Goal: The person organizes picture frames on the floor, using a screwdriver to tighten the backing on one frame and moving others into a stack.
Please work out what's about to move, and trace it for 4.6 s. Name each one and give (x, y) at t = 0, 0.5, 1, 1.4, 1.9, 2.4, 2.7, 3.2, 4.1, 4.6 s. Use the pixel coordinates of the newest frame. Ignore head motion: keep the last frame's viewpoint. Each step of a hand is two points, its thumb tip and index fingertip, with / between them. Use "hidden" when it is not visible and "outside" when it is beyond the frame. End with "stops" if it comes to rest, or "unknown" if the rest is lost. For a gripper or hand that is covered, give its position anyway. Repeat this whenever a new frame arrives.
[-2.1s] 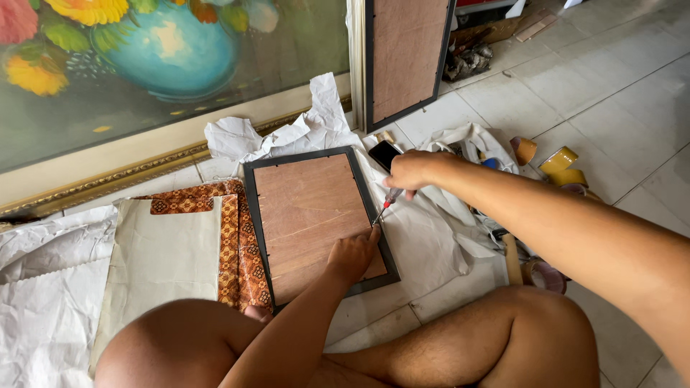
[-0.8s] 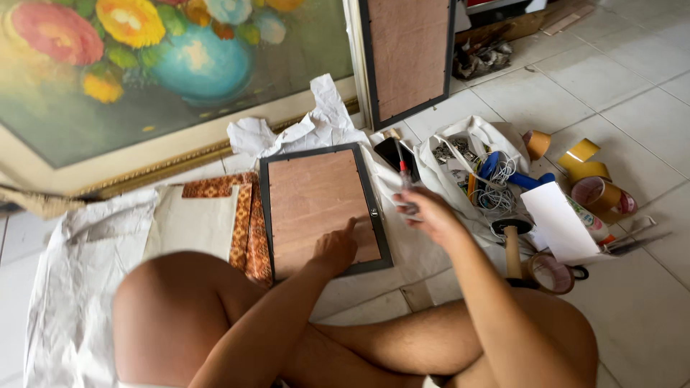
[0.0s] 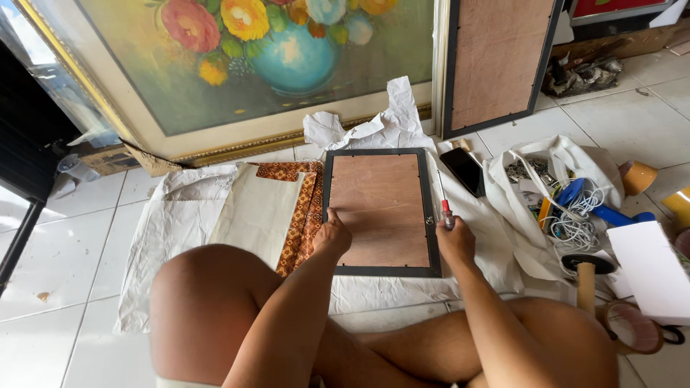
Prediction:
screwdriver with red and gray handle: (446, 208) (449, 210) (425, 214) (348, 209) (349, 201) (338, 208) (336, 207) (390, 224) (368, 231) (357, 232)
folded batik-patterned wrapping paper: (264, 223) (209, 230) stops
left hand: (339, 227)/(327, 218) (314, 217)/(308, 220) (345, 223)/(349, 224) (342, 220)/(344, 210) (335, 210)/(331, 202) (311, 187)/(309, 179) (312, 172)/(314, 178) (351, 191)/(356, 198) (347, 208)/(339, 204) (345, 205)/(338, 207)
right hand: (442, 223)/(445, 228) (441, 229)/(441, 229) (418, 226)/(422, 224) (334, 216)/(339, 215) (329, 215)/(338, 214) (332, 231)/(339, 227) (328, 227)/(340, 226) (383, 243)/(390, 234) (375, 248)/(374, 229) (362, 244)/(370, 235)

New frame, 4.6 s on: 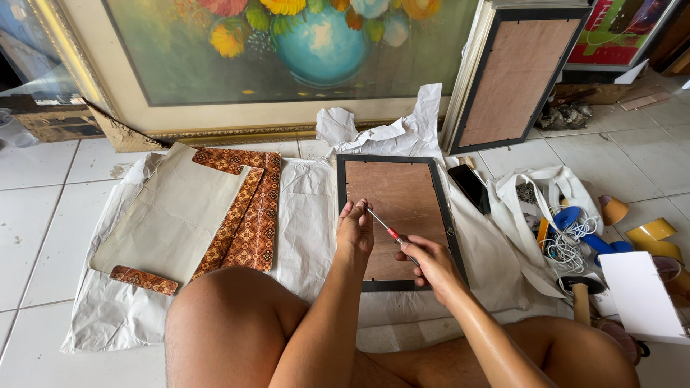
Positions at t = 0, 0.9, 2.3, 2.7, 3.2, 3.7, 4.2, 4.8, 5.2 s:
screwdriver with red and gray handle: (392, 233) (391, 223) (392, 221) (375, 220) (363, 219) (353, 216) (343, 208) (362, 207) (354, 209)
left hand: (362, 203)/(351, 204) (360, 225)/(356, 224) (361, 220)/(360, 219) (358, 226)/(357, 222) (359, 226)/(353, 224) (353, 223)/(350, 221) (412, 246)/(405, 233) (323, 236)/(318, 224) (310, 254)/(324, 230)
right hand: (401, 245)/(401, 236) (413, 228)/(405, 216) (411, 227)/(403, 214) (392, 221)/(385, 214) (376, 220)/(369, 215) (367, 214)/(360, 213) (347, 205)/(341, 203) (372, 201)/(365, 197) (343, 193)/(361, 199)

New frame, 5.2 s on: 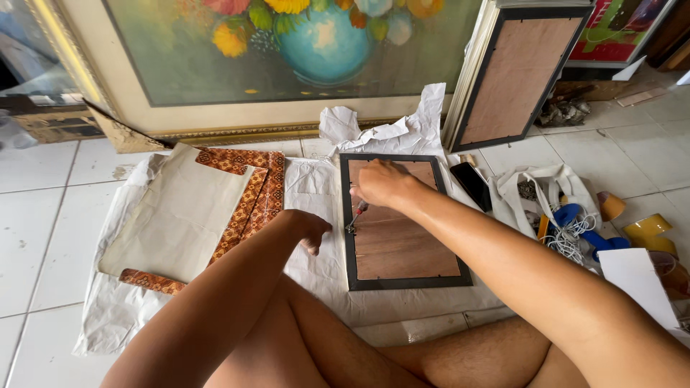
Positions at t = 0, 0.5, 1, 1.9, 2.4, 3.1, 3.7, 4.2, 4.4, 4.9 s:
left hand: (314, 255)/(328, 229) (327, 259)/(350, 223) (331, 261)/(353, 222) (330, 267)/(348, 226) stops
right hand: (349, 193)/(367, 199) (343, 186)/(357, 188) (353, 192)/(358, 190) (348, 202)/(352, 195) (358, 199)/(353, 198) (346, 192)/(352, 179) (356, 198)/(357, 203) (353, 196)/(360, 198) (373, 201)/(349, 196) (362, 201)/(360, 210)

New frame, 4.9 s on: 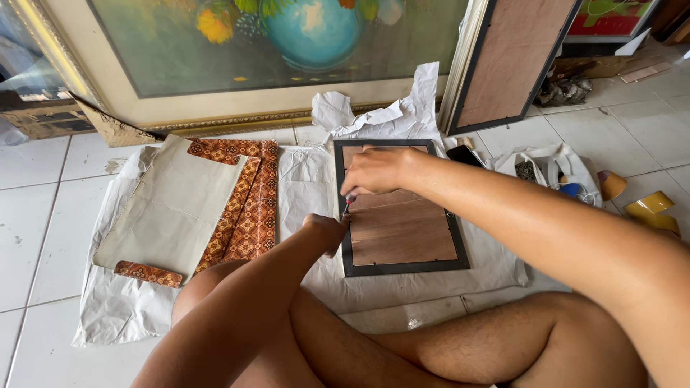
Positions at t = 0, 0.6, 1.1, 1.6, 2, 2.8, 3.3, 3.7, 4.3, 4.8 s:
right hand: (358, 191)/(357, 200) (344, 186)/(353, 189) (346, 190)/(348, 186) (356, 190)/(358, 192) (344, 189)/(353, 185) (346, 188)/(342, 191) (346, 184)/(355, 193) (341, 192)/(331, 190) (343, 191)/(352, 187) (348, 193)/(351, 188)

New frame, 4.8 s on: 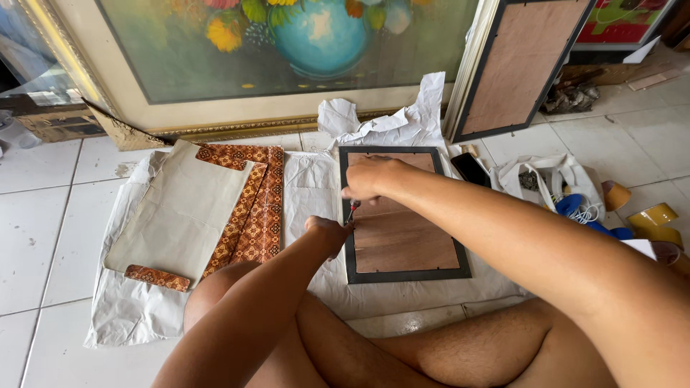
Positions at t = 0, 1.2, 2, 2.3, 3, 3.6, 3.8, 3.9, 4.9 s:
screwdriver with red and gray handle: (354, 208) (353, 209) (350, 208) (355, 208) (369, 207) (483, 203) (483, 205) (496, 220) (514, 231)
left hand: (329, 259)/(351, 224) (329, 264)/(350, 223) (339, 256)/(353, 224) (331, 263)/(354, 223) (329, 256)/(350, 224) (417, 252)/(423, 240) (464, 228)/(471, 220) (468, 215)/(481, 209) (507, 237)/(516, 232)
right hand: (351, 196)/(353, 190) (359, 200)/(349, 206) (350, 202)/(338, 201) (355, 200)/(355, 200) (372, 192)/(378, 202) (499, 263)/(499, 244) (508, 257)/(507, 241) (509, 257)/(507, 240) (510, 251)/(508, 243)

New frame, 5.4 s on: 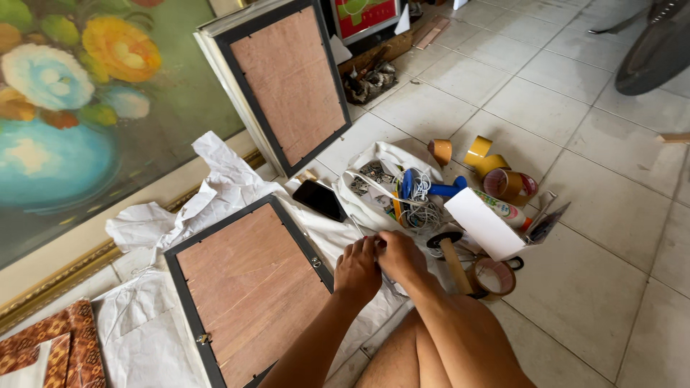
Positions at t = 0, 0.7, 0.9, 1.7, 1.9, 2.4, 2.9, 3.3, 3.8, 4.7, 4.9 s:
small picture frame with plywood backing: (253, 289) (253, 289) (253, 289) (223, 273) (156, 277) (80, 211) (33, 199) stops
small picture frame with plywood backing: (288, 84) (288, 84) (288, 84) (288, 84) (288, 84) (288, 84) (288, 84) (288, 84) (295, 94) (335, 110) (357, 110)
left hand: (375, 263)/(376, 243) (359, 303)/(349, 268) (315, 333)/(317, 293) (205, 352)/(230, 319) (124, 348)/(155, 310) outside/(17, 176) (118, 246)/(90, 227) (91, 253)/(119, 229) (62, 246)/(99, 215) (26, 255)/(76, 218) (47, 261)/(100, 222)
right hand: (376, 248)/(371, 240) (353, 263)/(349, 257) (346, 269)/(344, 262) (291, 261)/(286, 268) (236, 242)/(241, 241) (167, 141)/(146, 179) (139, 149)/(142, 174) (228, 116)/(236, 105) (221, 64)/(214, 30) (344, 69)/(345, 72) (382, 137)/(381, 132)

